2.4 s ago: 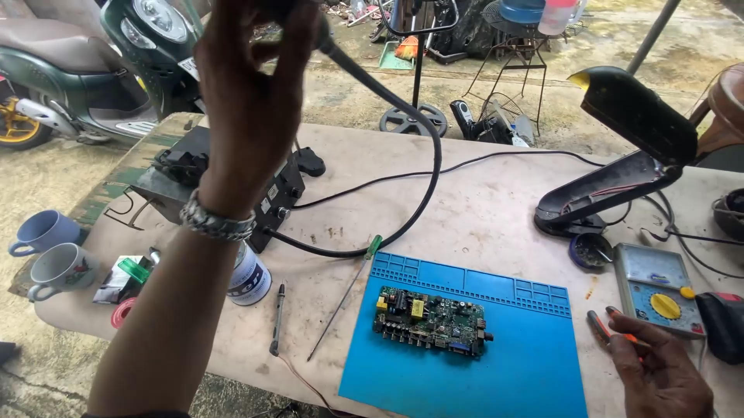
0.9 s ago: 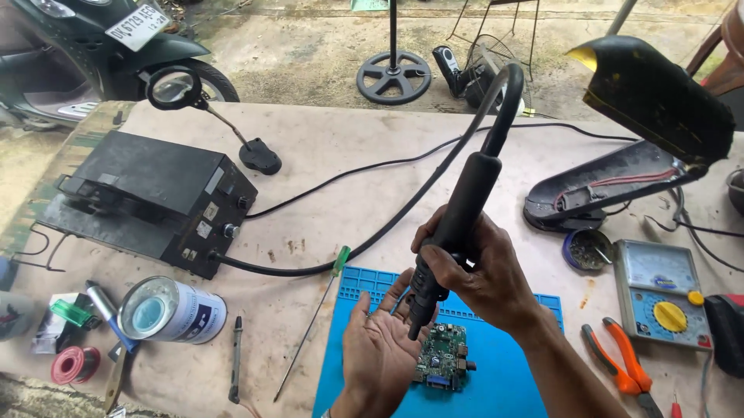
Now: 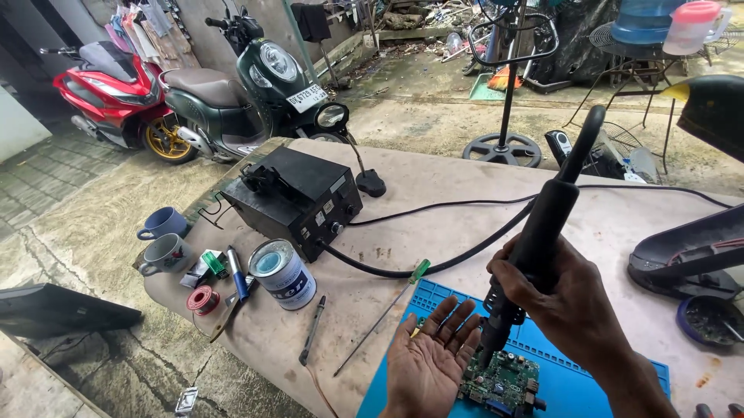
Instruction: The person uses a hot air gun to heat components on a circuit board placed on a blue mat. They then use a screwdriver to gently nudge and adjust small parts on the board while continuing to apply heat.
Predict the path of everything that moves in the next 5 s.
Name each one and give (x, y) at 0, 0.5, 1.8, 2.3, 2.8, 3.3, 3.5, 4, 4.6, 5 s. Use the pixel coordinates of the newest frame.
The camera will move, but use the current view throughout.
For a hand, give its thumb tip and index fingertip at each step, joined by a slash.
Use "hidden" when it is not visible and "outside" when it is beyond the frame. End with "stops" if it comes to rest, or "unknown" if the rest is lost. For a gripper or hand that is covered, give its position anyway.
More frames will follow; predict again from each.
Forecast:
black hot air gun: (523, 265) (541, 279) (536, 244) (559, 258) (550, 267) (550, 271) (536, 274) (544, 296) (564, 298) (534, 293)
green-handled screwdriver: (384, 313) (400, 296) (403, 314) (393, 307) (398, 330) (395, 328) (359, 329) (347, 340) stops
green circuit board: (486, 374) (486, 374) (465, 353) (454, 335) (467, 372) (457, 357) (454, 358) (446, 368) stops
left hand: (409, 313)/(454, 299) (404, 298)/(403, 280) (469, 415)/(472, 338) (452, 382)/(453, 319) outside/(466, 343) outside/(463, 333) (425, 360)/(421, 318) (411, 362)/(412, 328) (409, 362)/(410, 335) (409, 358)/(411, 336)
right hand: (496, 267)/(502, 260) (504, 286)/(529, 276) (509, 257)/(522, 236) (544, 246)/(551, 238) (527, 265)/(539, 251) (525, 270)/(540, 255) (507, 295)/(526, 259) (516, 287)/(529, 280) (574, 266)/(559, 243) (517, 269)/(528, 252)

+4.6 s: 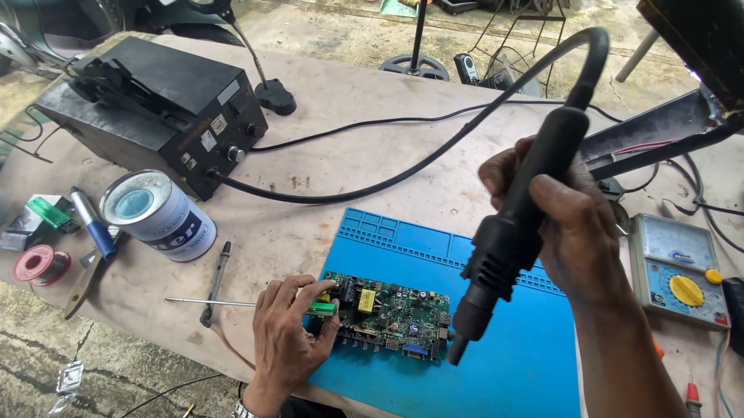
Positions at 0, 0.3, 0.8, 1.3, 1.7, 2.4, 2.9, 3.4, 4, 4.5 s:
black hot air gun: (517, 226) (480, 223) (395, 257) (342, 277) (470, 276) (444, 266) (448, 261) (450, 263) (447, 275) (437, 284)
green-handled screwdriver: (251, 304) (251, 303) (250, 308) (249, 314) stops
green circuit board: (384, 316) (382, 315) (312, 361) (276, 381) (378, 328) stops
left hand: (332, 310)/(332, 281) (332, 306)/(333, 282) (278, 340)/(280, 323) (242, 367)/(238, 355) (328, 317)/(328, 298) (329, 311)/(329, 292) (330, 310)/(328, 292) (337, 349)/(323, 297) (346, 350)/(327, 295) (345, 347)/(325, 299)
right hand: (534, 187)/(514, 160) (461, 195)/(473, 174) (387, 212)/(377, 189) (326, 245)/(330, 239) (448, 246)/(456, 247) (414, 240)/(424, 242) (420, 239)/(427, 241) (426, 235)/(432, 237) (421, 246)/(428, 249) (411, 256)/(420, 257)

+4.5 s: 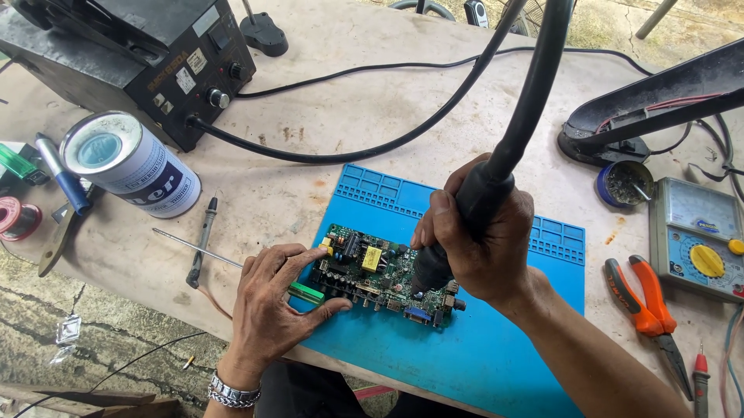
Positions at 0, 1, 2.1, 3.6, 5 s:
black hot air gun: (459, 230) (462, 225) (458, 226) (452, 236) (490, 248)
right hand: (430, 198)/(440, 198) (430, 192)/(439, 196) (431, 194)/(441, 195) (422, 205)/(430, 208) (475, 207)/(476, 230)

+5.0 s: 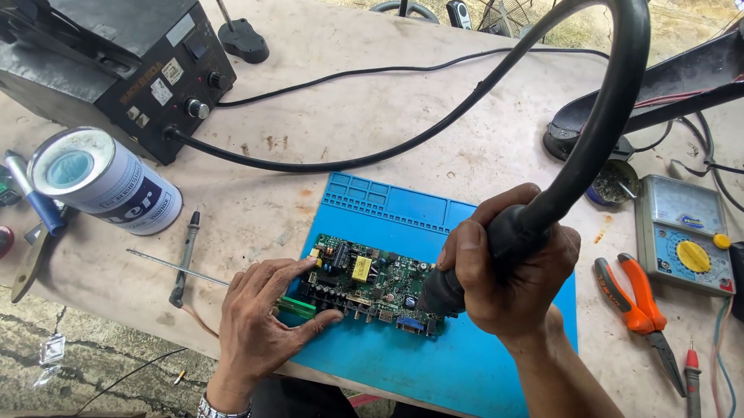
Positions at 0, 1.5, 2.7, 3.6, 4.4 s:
black hot air gun: (479, 261) (471, 252) stops
right hand: (462, 219)/(465, 241) (466, 207)/(463, 211) (457, 207)/(464, 222) (459, 209)/(462, 216) (456, 203)/(463, 214)

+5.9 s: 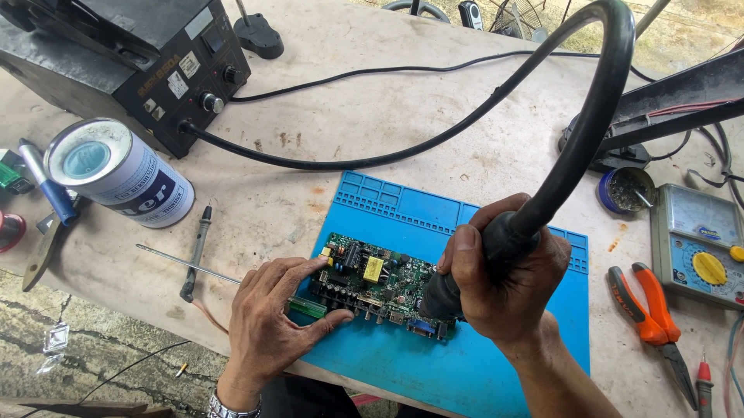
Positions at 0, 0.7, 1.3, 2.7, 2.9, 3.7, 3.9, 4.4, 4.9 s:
black hot air gun: (477, 265) (482, 256) (488, 250) (486, 256) (487, 255) (494, 252) stops
right hand: (460, 225)/(463, 244) (471, 216)/(476, 229) (477, 207)/(483, 219) (471, 214)/(477, 228) (469, 214)/(478, 232) (484, 211)/(487, 223) (481, 208)/(488, 224) (476, 207)/(485, 225) (481, 203)/(488, 219)

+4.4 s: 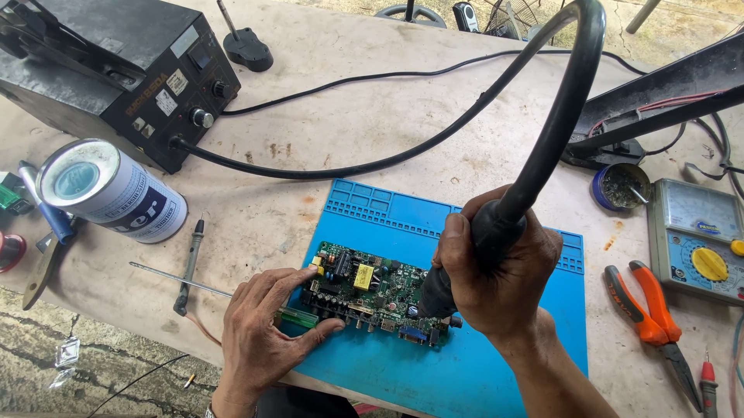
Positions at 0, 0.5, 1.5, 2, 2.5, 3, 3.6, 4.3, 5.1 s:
black hot air gun: (467, 259) (471, 255) (468, 254) (463, 254) (464, 254) (470, 252) (458, 254) (421, 247) (420, 253)
right hand: (450, 214)/(460, 232) (455, 211)/(464, 226) (460, 210)/(466, 224) (456, 211)/(460, 224) (457, 208)/(462, 220) (462, 204)/(468, 217) (449, 211)/(454, 222) (395, 208)/(408, 217) (393, 216)/(408, 228)

